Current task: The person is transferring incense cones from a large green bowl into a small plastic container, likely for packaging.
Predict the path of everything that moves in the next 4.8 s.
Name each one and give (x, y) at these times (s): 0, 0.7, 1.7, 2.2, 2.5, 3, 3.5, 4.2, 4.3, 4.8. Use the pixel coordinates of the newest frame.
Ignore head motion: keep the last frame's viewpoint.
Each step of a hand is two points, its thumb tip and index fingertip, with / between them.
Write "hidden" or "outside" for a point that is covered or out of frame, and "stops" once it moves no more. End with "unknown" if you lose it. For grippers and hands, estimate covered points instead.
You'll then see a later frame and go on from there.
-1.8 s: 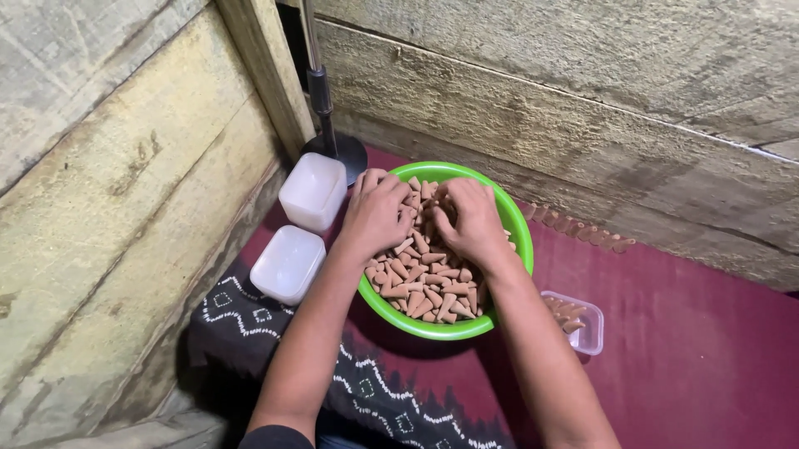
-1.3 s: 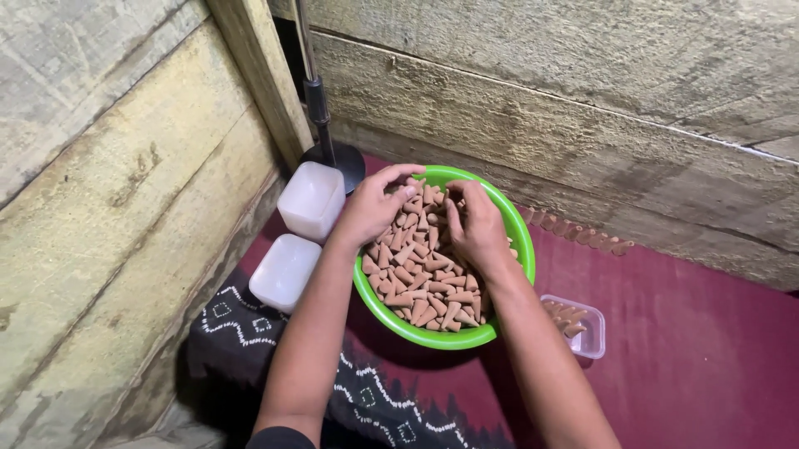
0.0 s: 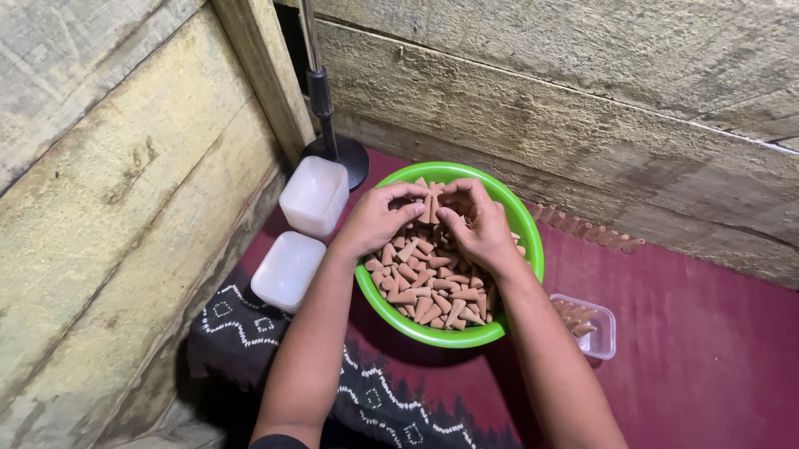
brown incense cone: (424, 208) (409, 191) (408, 191) (409, 191) (411, 192) (412, 194) (423, 206) (425, 211) (425, 211) (412, 191)
brown incense cone: hidden hidden hidden hidden hidden (455, 203) (441, 204) (435, 210) (435, 211) hidden
left hand: (425, 206)/(431, 190) (408, 191)/(411, 179) (408, 193)/(409, 182) (410, 192)/(411, 183) (410, 194)/(410, 182) (410, 196)/(414, 186) (417, 198)/(423, 188) (418, 202)/(426, 195) (419, 203)/(427, 195) (408, 192)/(413, 183)
right hand: (443, 210)/(448, 187) (435, 257)/(435, 229) (497, 250)/(493, 233) (429, 293)/(435, 253) (438, 275)/(440, 262) (454, 213)/(456, 201) (452, 209)/(453, 189) (448, 213)/(450, 199) (446, 216)/(447, 199) (459, 229)/(469, 194)

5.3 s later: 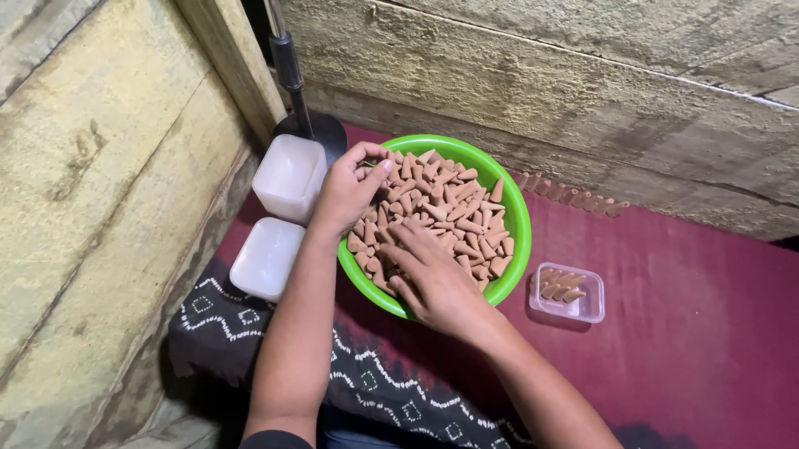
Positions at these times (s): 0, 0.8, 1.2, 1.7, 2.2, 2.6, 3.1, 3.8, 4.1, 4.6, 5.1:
brown incense cone: (390, 162) (396, 166) (400, 168) (426, 184) (428, 190) (431, 192) (430, 188) (432, 187) (434, 188) (433, 191) (409, 186)
brown incense cone: hidden hidden (470, 206) (445, 185) (441, 194) (441, 195) (441, 192) (441, 193) (442, 193) (441, 193) (507, 237)
left hand: (388, 162)/(391, 154) (392, 168)/(393, 160) (398, 168)/(399, 158) (422, 182)/(427, 171) (424, 184)/(430, 174) (428, 189)/(435, 178) (425, 186)/(428, 173) (429, 194)/(434, 172) (431, 195)/(436, 178) (430, 197)/(435, 182) (410, 188)/(408, 175)
right hand: (391, 281)/(380, 248) (476, 237)/(480, 225) (475, 210)/(479, 195) (450, 190)/(464, 142) (449, 199)/(458, 166) (450, 199)/(460, 165) (448, 200)/(451, 171) (452, 197)/(452, 174) (453, 196)/(451, 173) (448, 196)/(446, 172) (474, 280)/(471, 270)

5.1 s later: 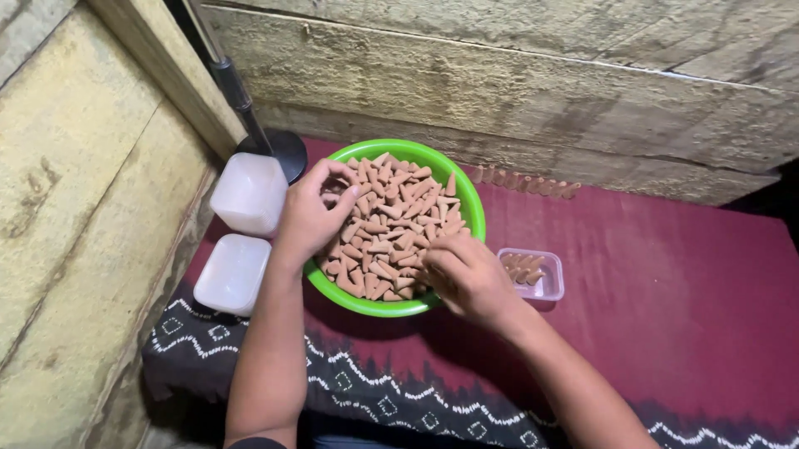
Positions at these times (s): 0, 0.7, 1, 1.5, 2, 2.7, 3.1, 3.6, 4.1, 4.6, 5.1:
brown incense cone: (456, 226) (549, 273) (537, 278) hidden hidden hidden hidden hidden hidden hidden hidden
left hand: (357, 188)/(354, 177) (519, 275)/(517, 278) (518, 273)/(520, 267) (518, 273)/(518, 273) (518, 275)/(514, 278) (517, 275)/(517, 274) (515, 276)/(513, 279) (520, 273)/(515, 277) stops
right hand: (427, 269)/(422, 260) (553, 274)/(551, 265) (541, 278)/(537, 270) (537, 284)/(528, 279) (533, 284)/(522, 284) (539, 283)/(527, 277) (534, 281)/(530, 277) (527, 286)/(524, 283) stops

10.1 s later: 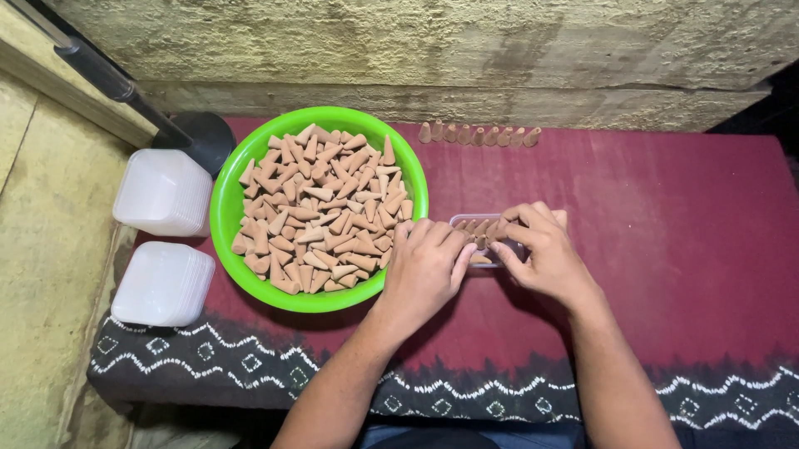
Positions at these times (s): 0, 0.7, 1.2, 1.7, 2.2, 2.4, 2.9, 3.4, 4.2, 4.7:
left hand: (471, 247)/(464, 242) (458, 258)/(462, 248) (460, 255)/(462, 248) (464, 255)/(464, 248) (468, 252)/(463, 247) (467, 252)/(464, 247) (466, 251)/(464, 246) (479, 264)/(482, 245) (461, 243)/(470, 220) (461, 243)/(470, 226)
right hand: (494, 249)/(498, 245) (499, 269)/(495, 264) (499, 270)/(482, 259) (492, 272)/(482, 266) (491, 269)/(482, 264) (496, 265)/(488, 258) (495, 264)/(489, 256) (497, 257)/(499, 248) (479, 255)/(488, 255) (477, 260)/(483, 259)

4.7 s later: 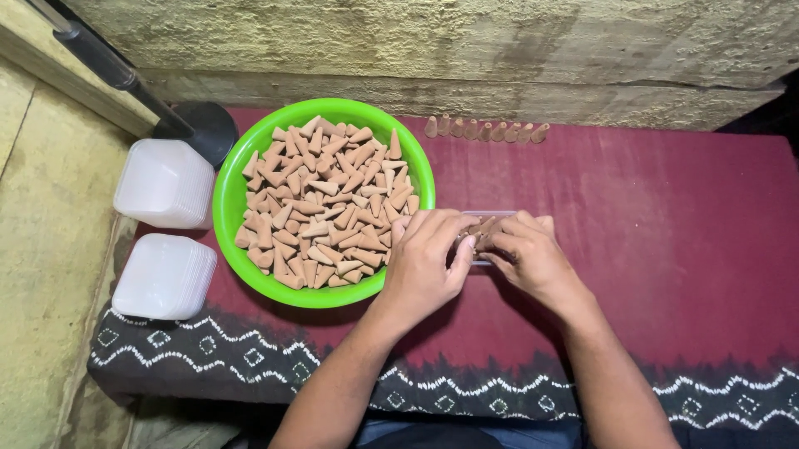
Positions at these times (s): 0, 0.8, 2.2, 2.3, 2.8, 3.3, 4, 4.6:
green plastic bowl of incense cones: (323, 203) (323, 203) (325, 218) (326, 227) stops
left hand: (470, 240)/(479, 224) (468, 237)/(477, 228) (309, 254)/(295, 221) (310, 270)/(298, 237) (330, 253)/(334, 236) (356, 202)/(363, 191) (253, 102)/(261, 102) (263, 104)/(265, 104)
right hand: (483, 258)/(489, 256) (492, 247)/(493, 248) (312, 260)/(299, 221) (317, 273)/(305, 247) (384, 307)/(387, 297) (384, 308)/(390, 301) (297, 276)/(282, 243) (355, 192)/(358, 189)

